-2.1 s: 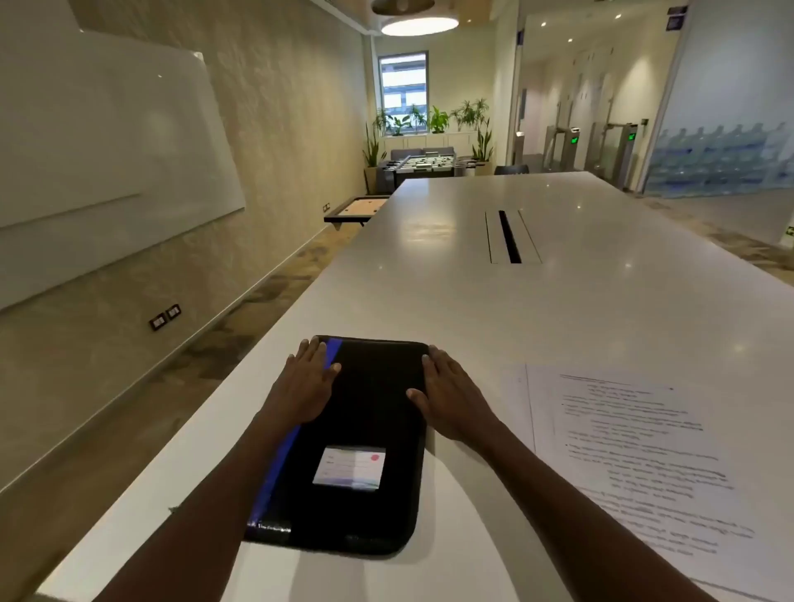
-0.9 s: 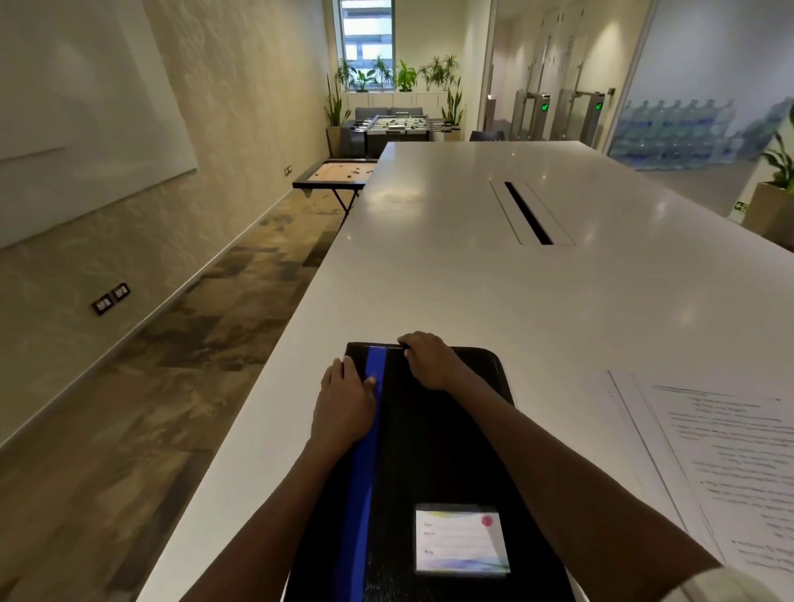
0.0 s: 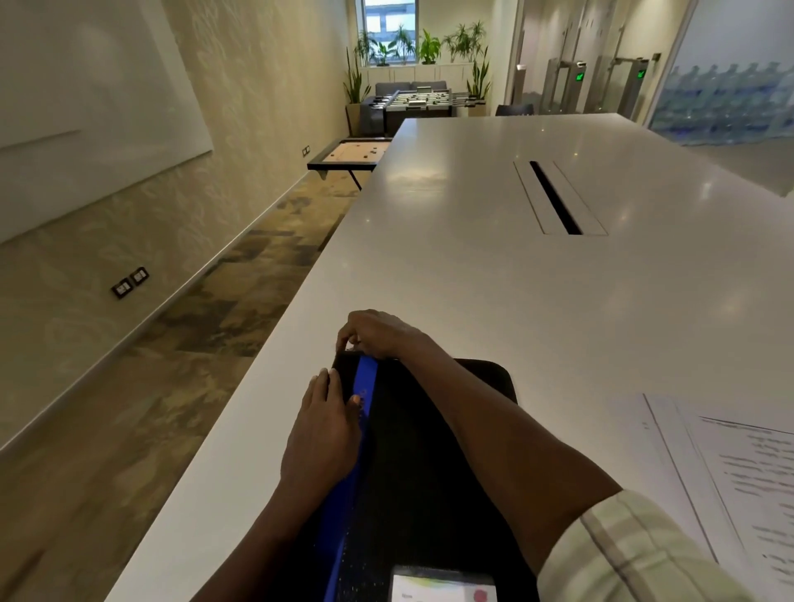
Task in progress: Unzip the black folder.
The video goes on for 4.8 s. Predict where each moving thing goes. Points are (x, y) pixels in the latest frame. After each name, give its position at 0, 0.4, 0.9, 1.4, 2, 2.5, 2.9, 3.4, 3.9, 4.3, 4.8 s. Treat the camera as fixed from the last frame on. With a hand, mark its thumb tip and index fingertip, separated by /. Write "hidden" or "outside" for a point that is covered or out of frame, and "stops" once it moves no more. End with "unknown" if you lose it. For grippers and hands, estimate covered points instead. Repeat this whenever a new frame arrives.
left hand: (353, 393)/(336, 369) (352, 399)/(338, 366) (351, 400)/(336, 362) (354, 352)/(368, 348) (348, 347)/(359, 352) (348, 350)/(360, 354) (346, 351)/(357, 354) (419, 350)/(432, 353) (485, 363)/(488, 360) (504, 368)/(509, 366) (469, 348)/(472, 348)
right hand: (362, 342)/(342, 350) (382, 341)/(371, 352) (393, 344)/(385, 353) (386, 349)/(376, 349) (413, 347)/(399, 355) (480, 351)/(464, 358) (521, 367)/(508, 367) (514, 374)/(509, 376) (532, 388)/(524, 391) (550, 405)/(540, 409) (525, 417)/(508, 420)

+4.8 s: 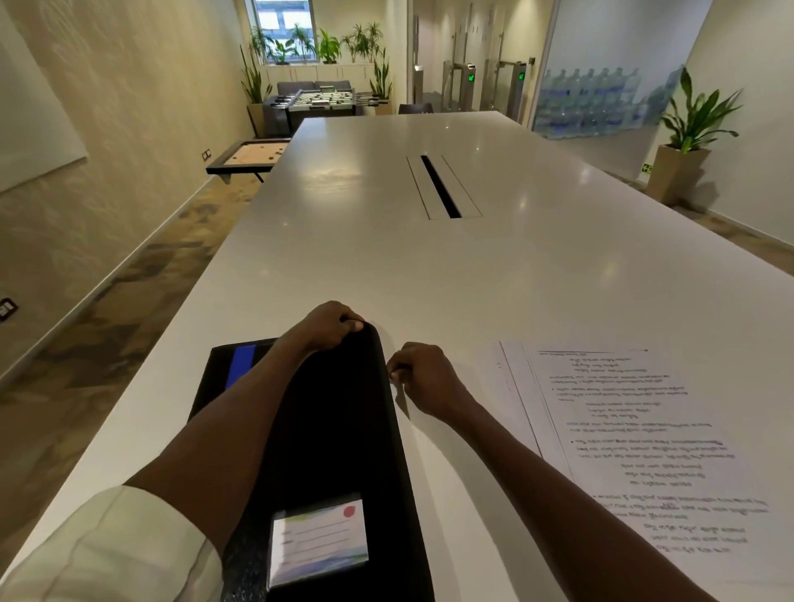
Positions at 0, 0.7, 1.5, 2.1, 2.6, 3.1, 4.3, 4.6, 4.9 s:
black zip folder with blue stripe: (310, 453) (306, 459) (292, 480) (296, 489) (272, 529) (251, 542) (229, 552) (237, 545) (234, 544)
left hand: (357, 324)/(361, 324) (352, 325)/(353, 319) (399, 422)/(383, 413) (398, 417)/(386, 415) outside/(361, 557) outside outside outside/(123, 587) outside
right hand: (403, 374)/(389, 379) (424, 467)/(405, 468) (425, 488)/(425, 500) outside outside outside outside outside outside

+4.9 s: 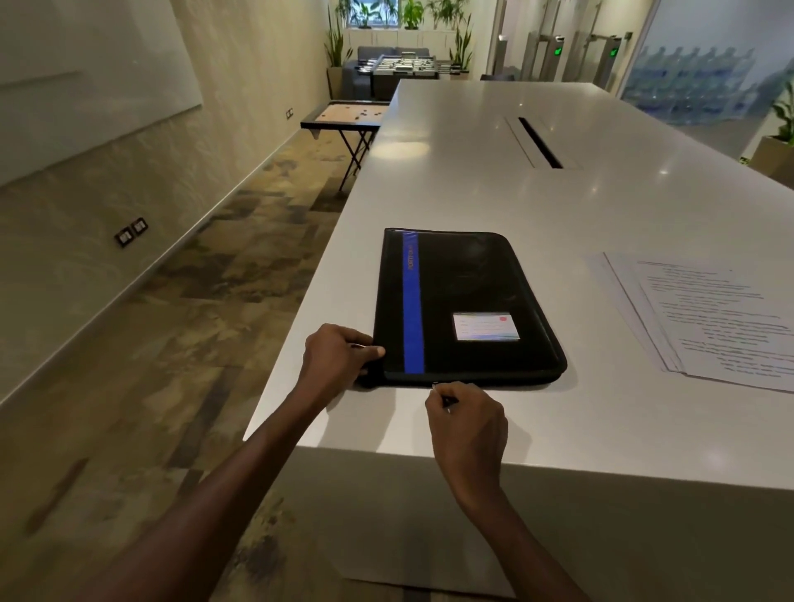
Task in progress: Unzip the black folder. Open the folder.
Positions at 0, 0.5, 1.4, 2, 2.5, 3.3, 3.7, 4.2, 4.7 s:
black zip folder with blue stripe: (459, 302) (462, 302) (460, 303) (456, 306) (456, 282) (367, 293) (366, 303) stops
left hand: (381, 350)/(372, 341) (384, 349)/(376, 351) (398, 338)/(380, 316) (433, 354)/(409, 324) (466, 344)/(428, 284) (285, 276)/(290, 295) (284, 301)/(261, 317) (291, 320)/(195, 349) (324, 312)/(244, 287)
right hand: (442, 392)/(434, 405) (392, 391)/(388, 396) (480, 345)/(492, 335) (534, 358)/(554, 350) (487, 259)/(523, 214) (477, 321)/(488, 301) (475, 332)/(489, 308) (478, 332)/(490, 307) (479, 325)/(492, 301)

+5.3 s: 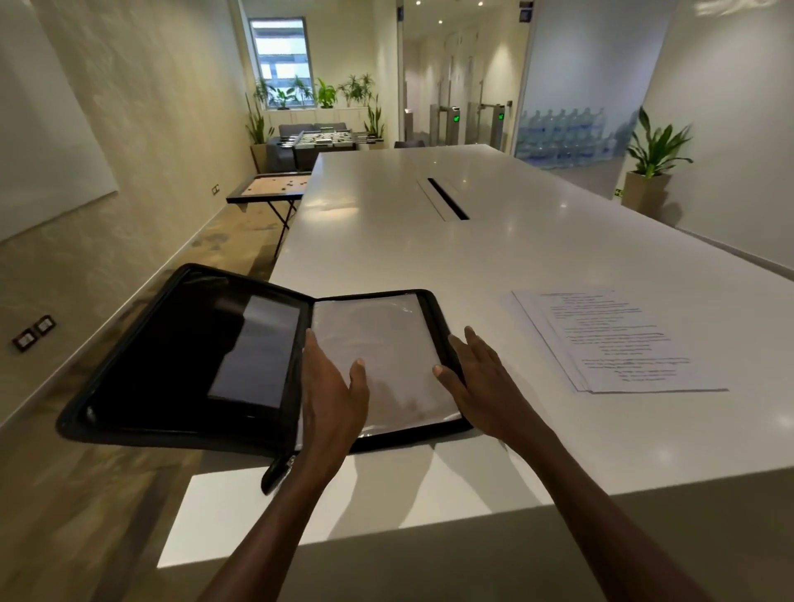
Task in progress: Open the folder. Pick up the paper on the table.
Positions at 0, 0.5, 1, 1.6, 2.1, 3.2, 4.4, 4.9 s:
stack of printed white paper: (602, 338) (602, 338) (596, 342) (586, 346) (580, 347) (589, 233) (573, 269) (580, 262)
left hand: (358, 359)/(307, 330) (485, 321)/(454, 301) (563, 319)/(514, 321) (586, 327)/(561, 337) (572, 320)/(552, 332) (573, 243)/(548, 233) (591, 286)/(569, 273) (600, 256)/(571, 248)
right hand: (438, 365)/(452, 333) (544, 331)/(554, 306) (634, 322)/(666, 316) (619, 334)/(652, 331) (621, 333)/(649, 331) (651, 235)/(659, 216) (621, 288)/(621, 271) (633, 262)/(635, 246)

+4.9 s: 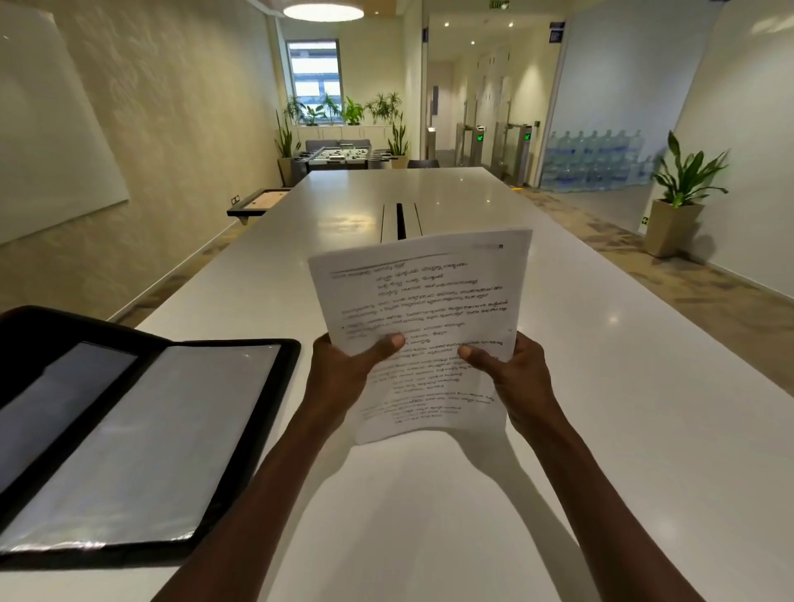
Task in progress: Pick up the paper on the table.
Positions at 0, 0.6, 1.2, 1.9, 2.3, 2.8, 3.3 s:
stack of printed white paper: (426, 335) (436, 342) (417, 360) (441, 304) (417, 312) (432, 349) (430, 346)
left hand: (402, 341)/(385, 324) (415, 362)/(398, 341) (394, 366)/(385, 343) (369, 328)/(380, 318) (362, 329)/(354, 307) (381, 358)/(365, 333) (383, 371)/(365, 340)
right hand: (461, 349)/(469, 327) (462, 368)/(471, 345) (465, 335)/(458, 315) (482, 315)/(497, 294) (512, 326)/(532, 299) (498, 359)/(503, 332) (492, 370)/(498, 345)

